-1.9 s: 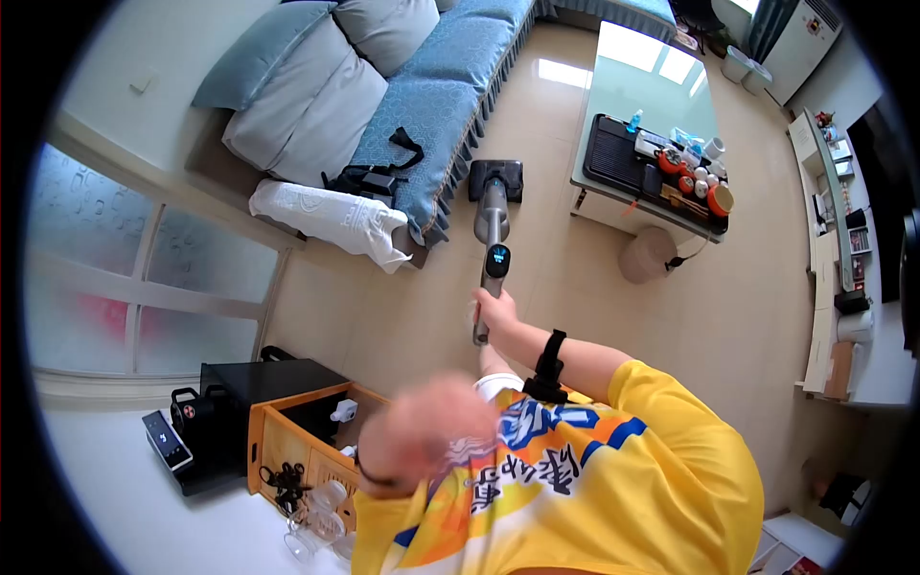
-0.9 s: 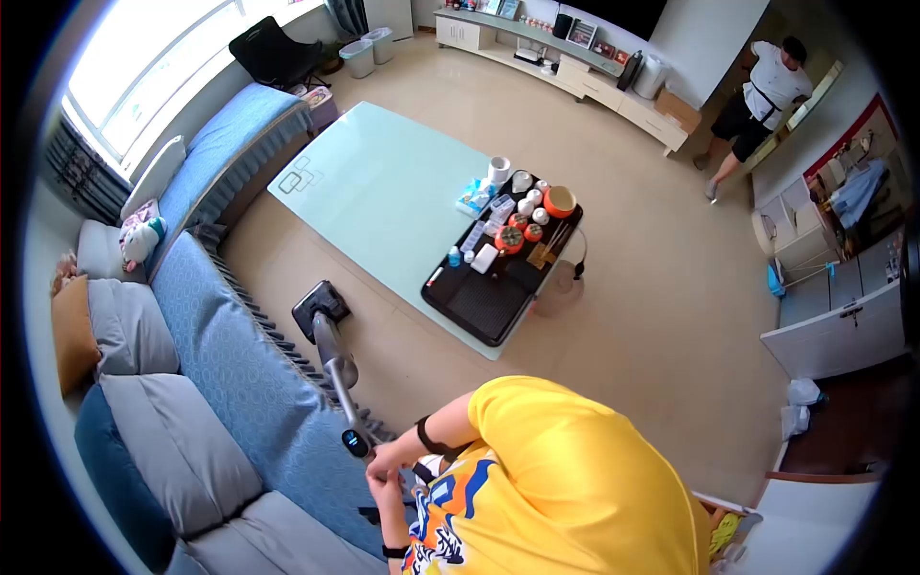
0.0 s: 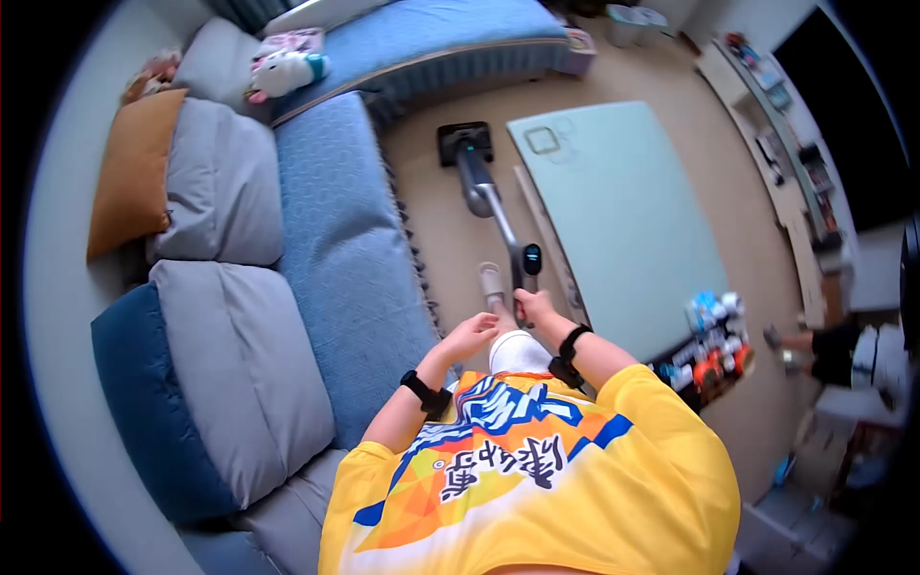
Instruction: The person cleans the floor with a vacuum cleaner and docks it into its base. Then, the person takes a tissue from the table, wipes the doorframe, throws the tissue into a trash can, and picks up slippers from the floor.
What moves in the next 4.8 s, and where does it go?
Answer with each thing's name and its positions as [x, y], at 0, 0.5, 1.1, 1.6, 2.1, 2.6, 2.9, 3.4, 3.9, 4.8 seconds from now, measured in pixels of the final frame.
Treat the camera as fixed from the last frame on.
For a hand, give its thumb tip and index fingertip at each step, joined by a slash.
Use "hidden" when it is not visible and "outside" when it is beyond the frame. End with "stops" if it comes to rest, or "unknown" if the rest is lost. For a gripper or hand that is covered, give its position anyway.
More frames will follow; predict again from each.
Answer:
gray upright vacuum cleaner: [486, 198] [483, 107] [506, 173] [470, 138] [496, 224] [590, 387] [590, 388] [497, 253] [520, 301] [622, 470]
left hand: [497, 331]/[496, 320] [476, 204]/[476, 192] [538, 235]/[553, 229] [484, 187]/[492, 182] [507, 291]/[513, 281] [611, 472]/[622, 466] [615, 463]/[628, 457] [521, 321]/[528, 313] [503, 340]/[513, 337] [632, 524]/[645, 519]
right hand: [515, 292]/[519, 305] [537, 185]/[543, 198] [594, 213]/[604, 215] [506, 216]/[515, 214] [547, 359]/[552, 346] [659, 538]/[669, 532] [664, 530]/[674, 525] [549, 394]/[557, 385] [542, 426]/[544, 417] outside/[678, 574]

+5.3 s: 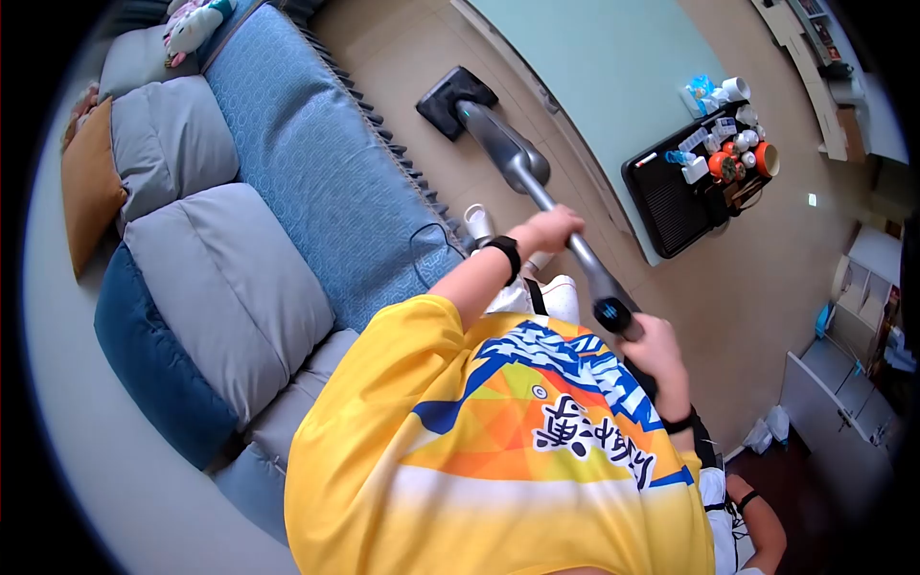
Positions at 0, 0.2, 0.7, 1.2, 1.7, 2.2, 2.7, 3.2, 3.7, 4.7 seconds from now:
gray upright vacuum cleaner: [523, 171] [447, 129] [482, 144] [624, 288] [675, 348] [601, 311] [643, 349] [717, 378] [729, 354] [761, 335]
left hand: [564, 242]/[576, 235] [481, 184]/[491, 169] [504, 217]/[516, 198] [629, 352]/[644, 341] [697, 403]/[706, 394] [630, 359]/[640, 352] [644, 372]/[653, 366] [717, 409]/[727, 398] [718, 371]/[724, 358] [778, 337]/[780, 326]
right hand: [620, 339]/[629, 330] [511, 281]/[530, 269] [548, 314]/[559, 304] [680, 437]/[687, 428] [743, 471]/[748, 466] [681, 445]/[684, 436] [699, 440]/[700, 430] [764, 462]/[767, 455] [782, 415]/[782, 408] [832, 360]/[832, 356]

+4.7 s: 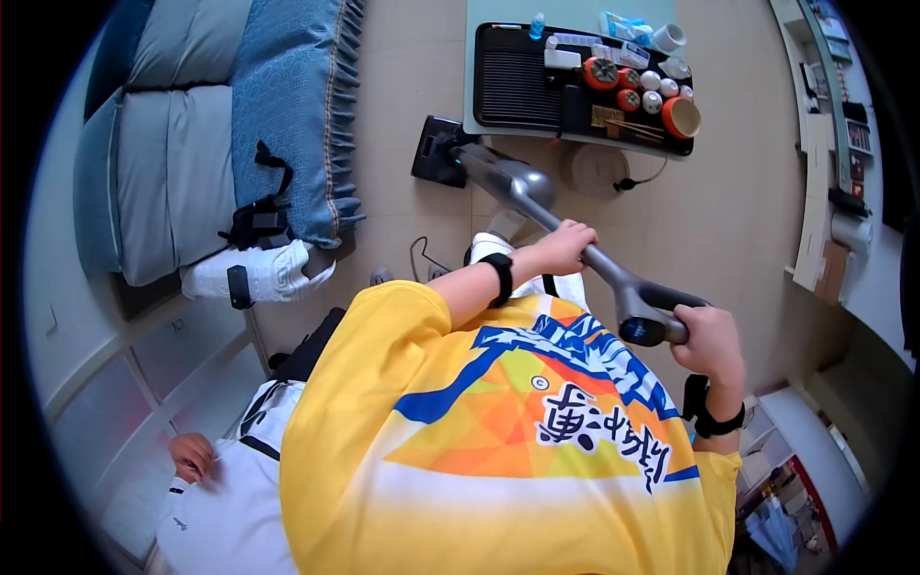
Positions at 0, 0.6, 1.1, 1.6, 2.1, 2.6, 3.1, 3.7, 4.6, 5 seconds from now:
gray upright vacuum cleaner: [528, 194] [556, 254] [687, 364] [643, 409] [650, 437] [657, 460] [699, 393] [778, 285] [793, 50] hidden
left hand: [583, 267]/[592, 248] [576, 295]/[582, 280] [688, 406]/[695, 391] [648, 429]/[656, 424] [628, 470]/[635, 466] [627, 497]/[631, 496] [677, 439]/[679, 444] [752, 325]/[756, 326] [797, 102]/[795, 80] [790, 32]/[777, 10]
right hand: [681, 339]/[682, 327] [658, 361]/[658, 350] [731, 462]/[734, 456] [665, 509]/[672, 501] [642, 527]/[645, 524] [634, 552]/[644, 549] [683, 514]/[688, 510] [775, 393]/[771, 384] [823, 125]/[819, 122] [813, 32]/[810, 29]

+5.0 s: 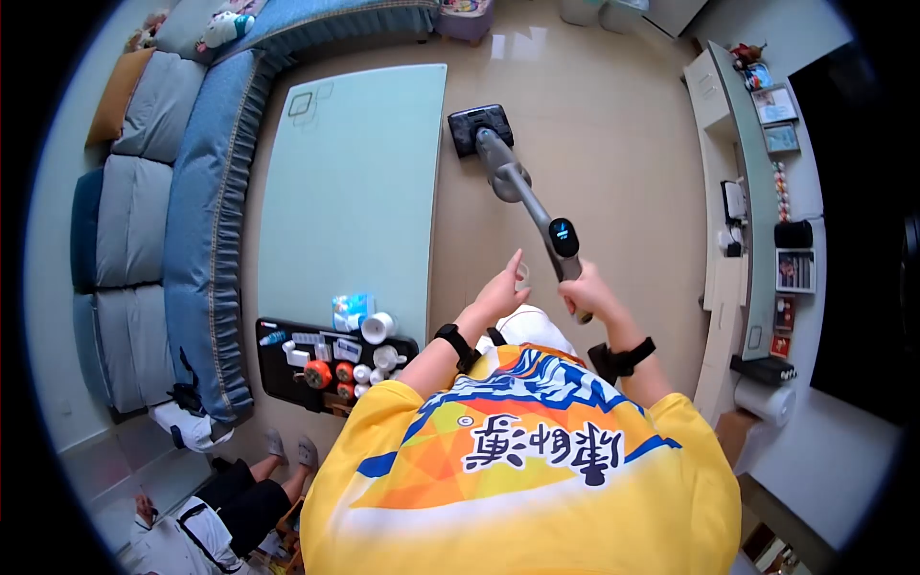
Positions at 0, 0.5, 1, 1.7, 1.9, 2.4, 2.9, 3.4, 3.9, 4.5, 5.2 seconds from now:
gray upright vacuum cleaner: [512, 180] [504, 32] [479, 9] [610, 95] [618, 123] [573, 22] outside [600, 72] [636, 230] [630, 118] [618, 22]
left hand: [529, 290]/[519, 248] [529, 118]/[514, 95] [533, 47]/[506, 32] [654, 158]/[670, 161] [649, 167]/[660, 183] [603, 51]/[609, 60] [549, 67]/[549, 58] [612, 131]/[632, 116] [665, 317]/[664, 327] [665, 158]/[668, 178] [618, 60]/[626, 55]
right hand: [563, 288]/[565, 278] [606, 67]/[607, 64] [565, 34]/[562, 34] [719, 170]/[721, 171] [711, 223]/[718, 229] [631, 43]/[641, 49] [564, 30]/[567, 34] [650, 168]/[652, 173] [665, 353]/[669, 362] [686, 183]/[694, 193] [629, 73]/[631, 76]

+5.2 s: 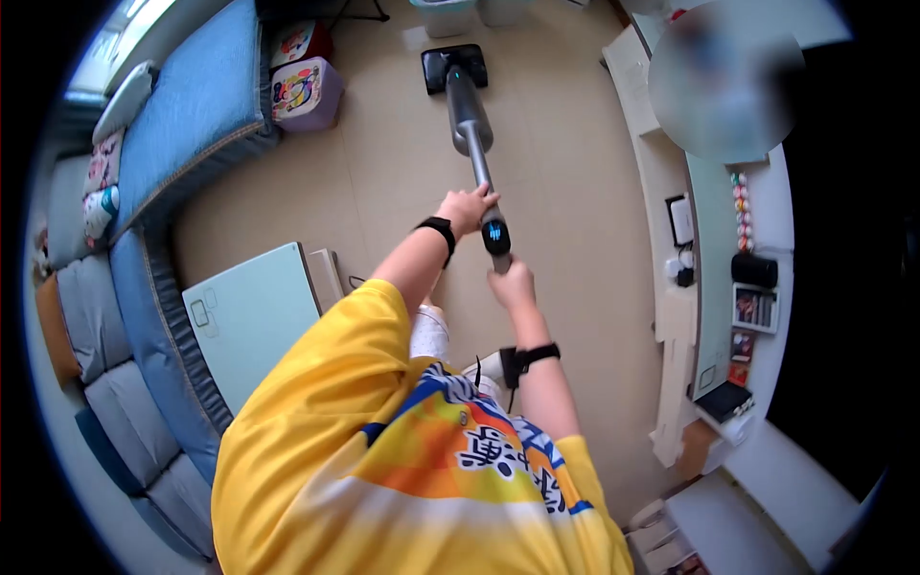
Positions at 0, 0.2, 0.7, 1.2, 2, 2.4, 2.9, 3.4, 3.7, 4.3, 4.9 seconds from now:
gray upright vacuum cleaner: [471, 137] [512, 189] [586, 414] [590, 452] [632, 174] [659, 208] [671, 408] [677, 447] [701, 405] [728, 184] [704, 51]
left hand: [481, 223]/[495, 197] [512, 276]/[537, 242] [587, 499]/[599, 494] [578, 531]/[582, 528] [627, 243]/[635, 241] [643, 263]/[644, 258] [658, 473]/[664, 471] [664, 511]/[667, 509] [681, 458]/[685, 457] [710, 261]/[719, 232] [694, 106]/[681, 105]
right hand: [494, 270]/[502, 259] [550, 312]/[553, 299] [603, 536]/[607, 530] [585, 570]/[588, 569] [650, 300]/[650, 292] [664, 321]/[664, 314] [670, 506]/[674, 504] [676, 540]/[677, 538] [709, 498]/[707, 492] [739, 281]/[741, 279] [692, 91]/[692, 99]

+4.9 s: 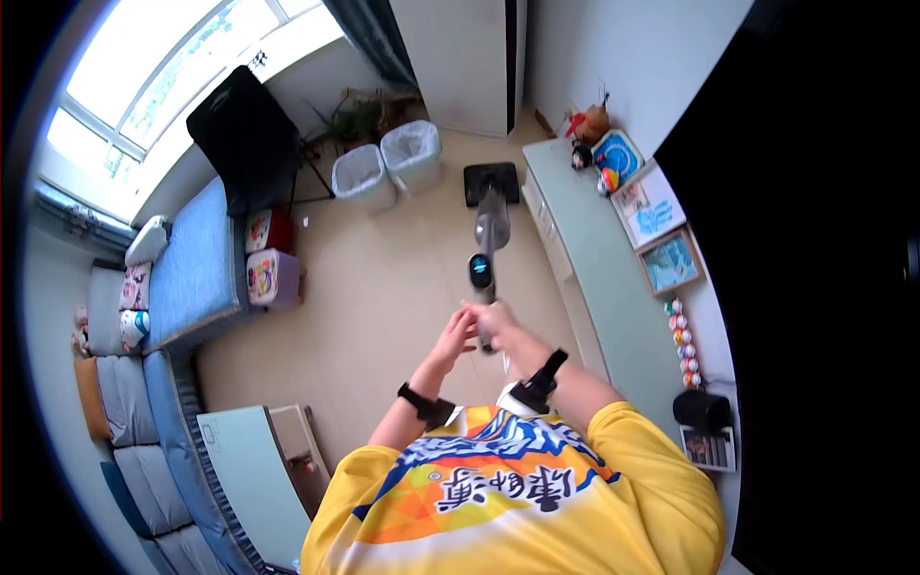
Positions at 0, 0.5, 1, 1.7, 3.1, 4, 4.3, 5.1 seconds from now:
gray upright vacuum cleaner: [490, 233] [429, 121] [435, 64] [430, 57] [417, 100] [407, 206] [453, 224] [560, 325]
left hand: [470, 320]/[472, 315] [342, 184]/[339, 166] [354, 97]/[363, 81] [398, 85]/[408, 87] [381, 138]/[392, 136] [423, 252]/[430, 240] [453, 264]/[457, 254] [562, 390]/[557, 382]
right hand: [463, 305]/[470, 311] [350, 151]/[348, 158] [371, 75]/[364, 81] [373, 90]/[371, 91] [366, 150]/[364, 153] [341, 286]/[352, 288] [403, 325]/[414, 322] [574, 463]/[582, 455]

